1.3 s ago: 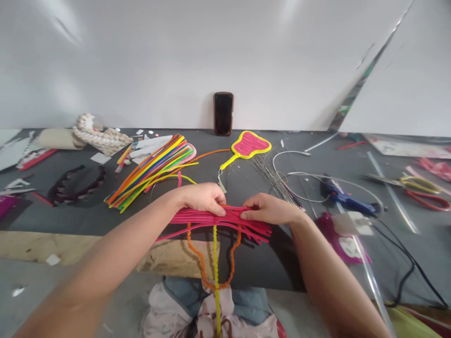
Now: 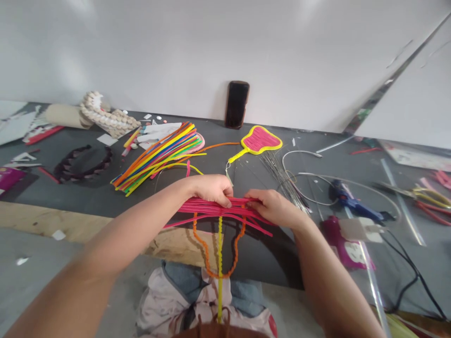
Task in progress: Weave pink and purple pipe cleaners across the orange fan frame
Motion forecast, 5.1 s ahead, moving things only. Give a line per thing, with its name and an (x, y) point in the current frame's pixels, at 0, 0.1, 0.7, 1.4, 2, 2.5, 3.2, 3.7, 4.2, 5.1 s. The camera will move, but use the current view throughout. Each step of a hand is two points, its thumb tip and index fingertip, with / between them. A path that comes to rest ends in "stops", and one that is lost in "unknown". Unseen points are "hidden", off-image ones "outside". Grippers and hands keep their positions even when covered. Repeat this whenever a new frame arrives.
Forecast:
orange fan frame with pink weave and yellow handle: (221, 217) (221, 215) (220, 214) (218, 217) (216, 204) stops
bundle of multicolored pipe cleaners: (158, 158) (158, 158) (158, 158) (158, 158) (158, 158) (158, 158) (164, 151) (157, 148) (158, 149) (166, 151)
left hand: (230, 207)/(226, 208) (230, 206)/(226, 207) (218, 241)/(219, 205) (218, 229)/(218, 200) (156, 180)/(163, 164) unknown
right hand: (251, 202)/(242, 206) (250, 200)/(240, 204) (223, 220)/(220, 196) (224, 224)/(226, 196) (230, 194)/(229, 176) (278, 173)/(275, 168) (261, 180)/(257, 176) (258, 182)/(252, 178) (256, 183)/(248, 180) (212, 157)/(210, 158)

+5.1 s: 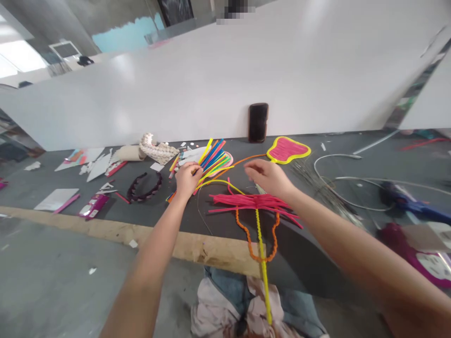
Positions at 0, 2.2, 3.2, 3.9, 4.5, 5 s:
single pink pipe cleaner: hidden hidden hidden (328, 225) (303, 210) (297, 213)

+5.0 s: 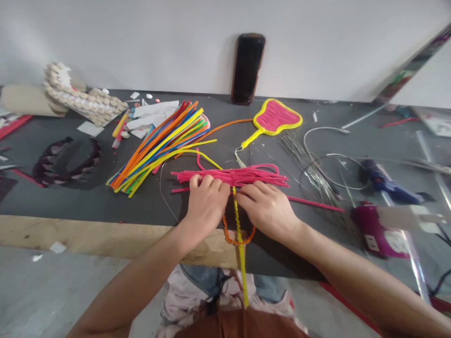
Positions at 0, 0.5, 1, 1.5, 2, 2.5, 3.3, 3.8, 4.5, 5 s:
orange fan frame with pink weave and yellow handle: (234, 187) (229, 188) (231, 188) (234, 193) (235, 196) (236, 196) (239, 191) stops
single pink pipe cleaner: (283, 198) (245, 193) (230, 192) (228, 187) (232, 185) stops
left hand: (224, 190)/(223, 197) (187, 186)/(191, 190) (221, 192)/(223, 187) (222, 186)/(227, 184) (224, 186)/(231, 187) (221, 194)/(232, 190) (223, 191)/(232, 190) stops
right hand: (241, 199)/(239, 202) (234, 220)/(229, 215) (240, 194)/(244, 195) (242, 185)/(241, 187) (244, 183)/(242, 184) (275, 166)/(269, 167) (285, 192)/(279, 189) (250, 181)/(243, 175) (244, 188)/(241, 188) (237, 184)/(234, 186)

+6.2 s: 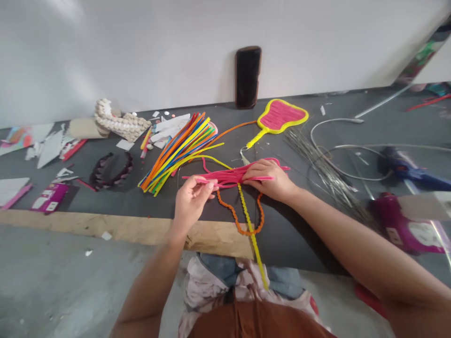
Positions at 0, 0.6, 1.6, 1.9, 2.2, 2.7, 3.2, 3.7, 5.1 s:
left hand: (212, 183)/(208, 185) (220, 182)/(217, 180) (233, 185)/(232, 184) (231, 181)/(230, 183) (234, 179)/(231, 181) (231, 180)/(231, 184) (231, 181)/(232, 183) (232, 178)/(236, 182) (233, 176)/(234, 183)
right hand: (243, 180)/(243, 181) (243, 180)/(241, 180) (242, 179)/(242, 179) (242, 178)/(243, 178) (244, 177)/(244, 178) (248, 180)/(242, 181) (243, 178)/(244, 180) (241, 179)/(241, 182) (237, 175)/(231, 169)

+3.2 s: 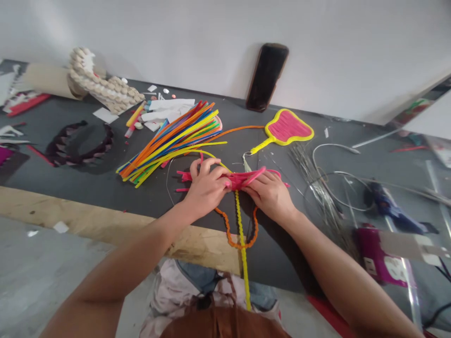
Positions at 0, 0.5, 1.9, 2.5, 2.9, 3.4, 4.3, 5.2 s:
left hand: (230, 185)/(230, 188) (231, 183)/(234, 187) (234, 182)/(232, 188) (226, 178)/(224, 187) (222, 174)/(206, 186) (238, 180)/(240, 183) (226, 183)/(237, 186) (230, 184)/(232, 188)
right hand: (244, 185)/(243, 187) (241, 186)/(239, 188) (239, 181)/(234, 174) (249, 179)/(246, 183) (251, 181)/(248, 186) (252, 179)/(249, 183) (257, 183)/(253, 186) (242, 196)/(235, 187)

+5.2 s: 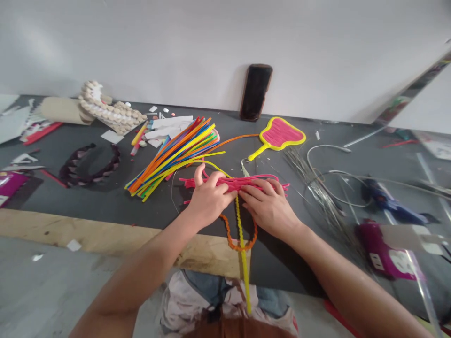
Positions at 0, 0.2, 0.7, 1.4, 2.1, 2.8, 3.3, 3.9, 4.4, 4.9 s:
left hand: (232, 191)/(234, 194) (224, 186)/(232, 191) (220, 185)/(230, 188) (235, 187)/(235, 190) (234, 186)/(238, 188) (231, 196)/(238, 192) (225, 195)/(240, 193) (228, 195)/(237, 193) (234, 186)/(234, 192) (235, 184)/(233, 190)
right hand: (244, 202)/(237, 193) (244, 202)/(237, 193) (243, 202)/(237, 194) (245, 198)/(238, 192) (250, 198)/(238, 191) (249, 199)/(239, 192) (248, 197)/(237, 186) (239, 201)/(238, 190) (245, 190)/(241, 191) (247, 187)/(243, 190)

